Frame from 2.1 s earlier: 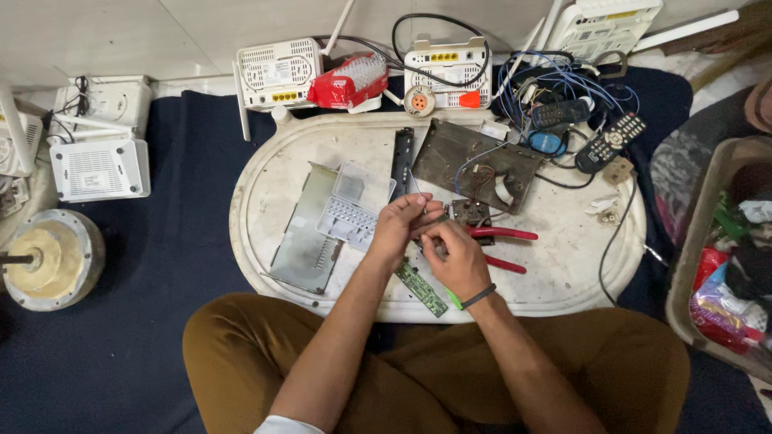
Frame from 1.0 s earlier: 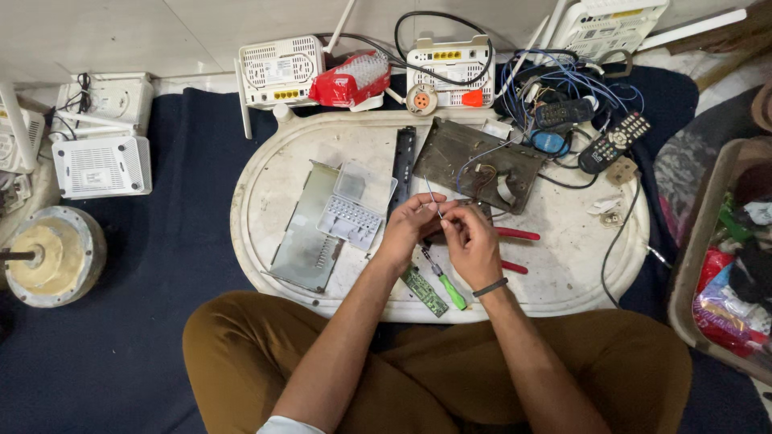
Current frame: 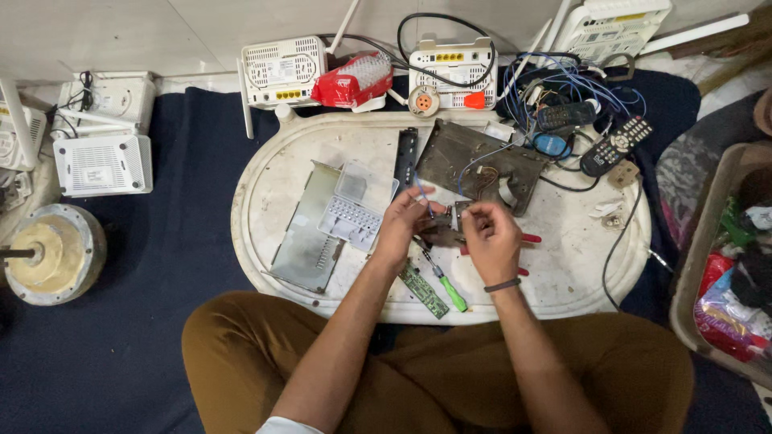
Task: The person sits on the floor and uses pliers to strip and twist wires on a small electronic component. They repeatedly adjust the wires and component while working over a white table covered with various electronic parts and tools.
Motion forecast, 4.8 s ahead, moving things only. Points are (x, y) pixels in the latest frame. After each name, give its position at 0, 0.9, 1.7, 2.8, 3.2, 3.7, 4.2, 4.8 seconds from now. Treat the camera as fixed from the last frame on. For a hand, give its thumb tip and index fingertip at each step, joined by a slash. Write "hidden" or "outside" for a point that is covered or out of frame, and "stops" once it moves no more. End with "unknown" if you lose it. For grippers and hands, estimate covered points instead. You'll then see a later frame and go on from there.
red-handled wire stripper pliers: (466, 245) (477, 238) (467, 225) (461, 225) (446, 224) (439, 219) (439, 217) (447, 217)
short thin blue wire: (425, 197) (411, 191) (426, 206) (425, 212) (395, 213) (392, 203) (394, 196) (400, 197)
left hand: (424, 203)/(432, 191) (410, 198)/(414, 201) (432, 202)/(441, 205) (443, 210)/(433, 221) (416, 197)/(411, 213) (397, 189)/(388, 214) (396, 189)/(391, 213) (414, 191)/(409, 211)
right hand: (465, 213)/(471, 211) (440, 240)/(441, 215) (452, 224)/(455, 191) (445, 229)/(449, 193) (444, 225)/(455, 209) (433, 238)/(446, 224) (447, 233)/(447, 221) (454, 241)/(450, 220)

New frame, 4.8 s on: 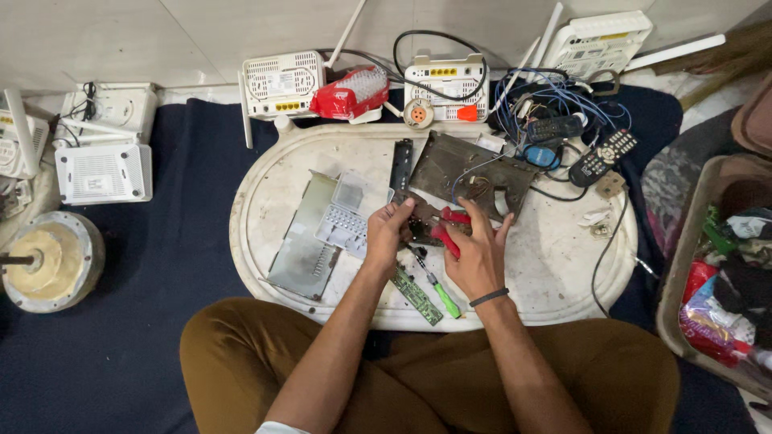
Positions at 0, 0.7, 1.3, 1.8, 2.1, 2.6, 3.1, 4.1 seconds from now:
left hand: (410, 198)/(405, 218) (407, 206)/(414, 205) (404, 198)/(411, 201) (405, 204)/(414, 201) (408, 203)/(412, 209) (408, 201)/(412, 207) (406, 201)/(414, 206) (410, 207)/(418, 213)
right hand: (449, 248)/(446, 227) (449, 244)/(444, 222) (450, 243)/(444, 222) (451, 240)/(448, 223) (449, 239)/(448, 222) (448, 237)/(449, 226) (446, 238)/(464, 213) (443, 238)/(460, 231)

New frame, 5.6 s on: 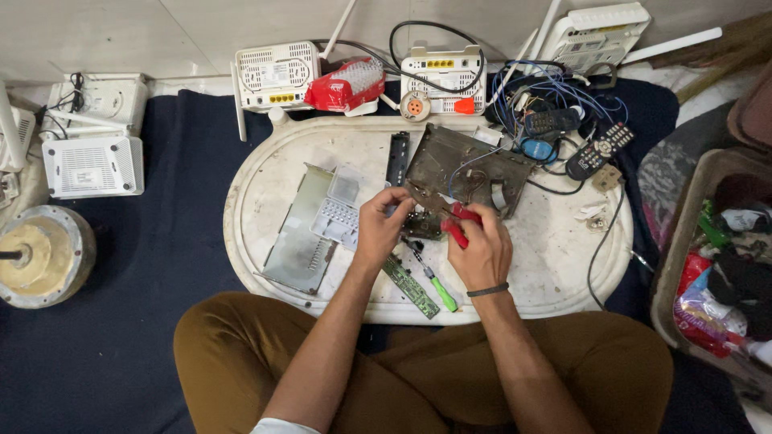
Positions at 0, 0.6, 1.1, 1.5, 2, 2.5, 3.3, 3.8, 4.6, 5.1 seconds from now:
right hand: (448, 226)/(458, 219) (456, 224)/(460, 215) (447, 221)/(465, 211) (459, 227)/(468, 206) (456, 228)/(468, 219) (461, 229)/(472, 220) (458, 226)/(478, 215) (458, 226)/(472, 233) (458, 228)/(479, 224) (455, 229)/(465, 222)

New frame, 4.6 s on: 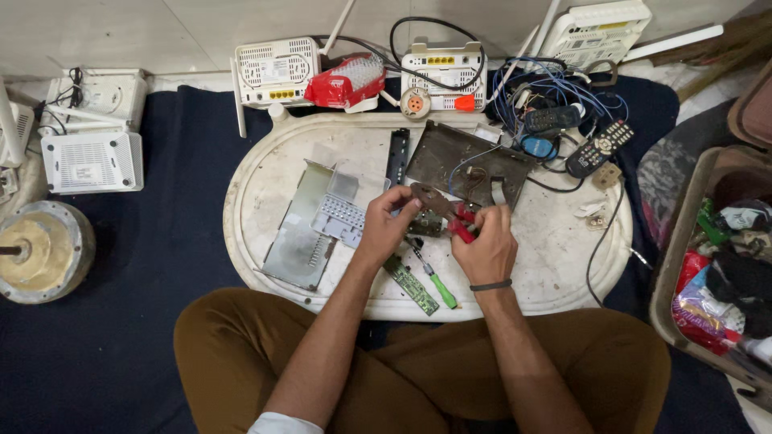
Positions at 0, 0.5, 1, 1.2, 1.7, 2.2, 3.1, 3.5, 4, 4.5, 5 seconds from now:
red-handled wire stripper pliers: (457, 218) (459, 222) (461, 222) (455, 226) (460, 223) (457, 221) (462, 215) (444, 224) (439, 221) (447, 215) (450, 215)
left hand: (418, 204)/(419, 202) (422, 206)/(422, 204) (406, 193)/(405, 192) (406, 193)/(405, 191) (400, 198)/(407, 190) (406, 201)/(410, 190) (407, 200)/(413, 192) (407, 197)/(415, 192) (403, 202)/(410, 192) (403, 196)/(410, 193) (412, 198)/(411, 203)
right hand: (458, 224)/(479, 221) (455, 226)/(465, 219) (457, 228)/(470, 208) (452, 232)/(463, 207) (453, 229)/(474, 212) (450, 225)/(465, 228) (454, 219)/(455, 226) (434, 230)/(435, 225) (438, 231)/(443, 224) (445, 226)/(450, 217) (446, 225)/(453, 216)

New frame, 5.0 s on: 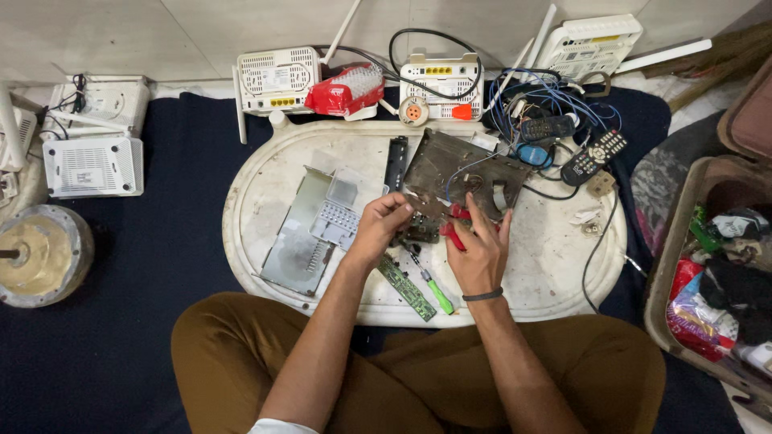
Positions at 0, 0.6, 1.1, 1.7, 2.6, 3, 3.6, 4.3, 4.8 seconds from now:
red-handled wire stripper pliers: (450, 221) (451, 219) (454, 227) (462, 229) (466, 232) (468, 232) stops
short thin blue wire: (404, 203) (406, 205) (410, 208) (416, 212) (417, 213) (417, 218) (419, 220) (425, 220) (428, 221)
left hand: (412, 204)/(412, 209) (413, 206)/(418, 212) (415, 209)/(419, 213) (423, 216)/(427, 219) (424, 221)/(426, 219) (424, 224)/(434, 222) (428, 227)/(434, 223) stops
right hand: (446, 230)/(452, 222) (449, 229)/(453, 223) (450, 231)/(459, 233) (453, 230)/(465, 223) (462, 231)/(473, 227) (462, 234)/(468, 219) (464, 236)/(469, 207) stops

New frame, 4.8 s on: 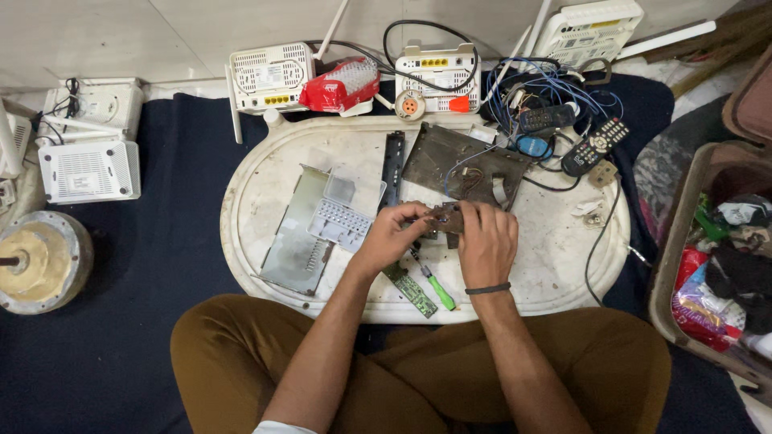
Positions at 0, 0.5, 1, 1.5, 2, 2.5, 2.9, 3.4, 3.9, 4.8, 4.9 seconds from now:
red-handled wire stripper pliers: (469, 223) (470, 229) (470, 235) (470, 231) (462, 227) (456, 226) (453, 232) (443, 235) (460, 238) stops
short thin blue wire: (426, 217) (421, 218) (424, 220) (420, 215) (415, 211) (423, 212) (415, 209) (417, 206) (397, 192) (434, 216) (434, 216)
left hand: (430, 223)/(435, 224) (428, 226)/(437, 224) (432, 227)/(437, 228) (425, 224)/(436, 220) (423, 215)/(431, 210) (426, 218)/(433, 215) (420, 213)/(422, 216) (418, 211)/(427, 207) (399, 192)/(403, 191) (430, 219)/(428, 213) (430, 219)/(429, 215)
right hand: (464, 226)/(463, 200) (463, 226)/(468, 209) (463, 231)/(467, 218) (461, 235)/(467, 200) (428, 233)/(452, 213) (445, 218)/(450, 219) (460, 235)/(445, 213) (445, 241)/(439, 212) (461, 237)/(455, 216) (440, 221)/(444, 214) (440, 221)/(444, 213)

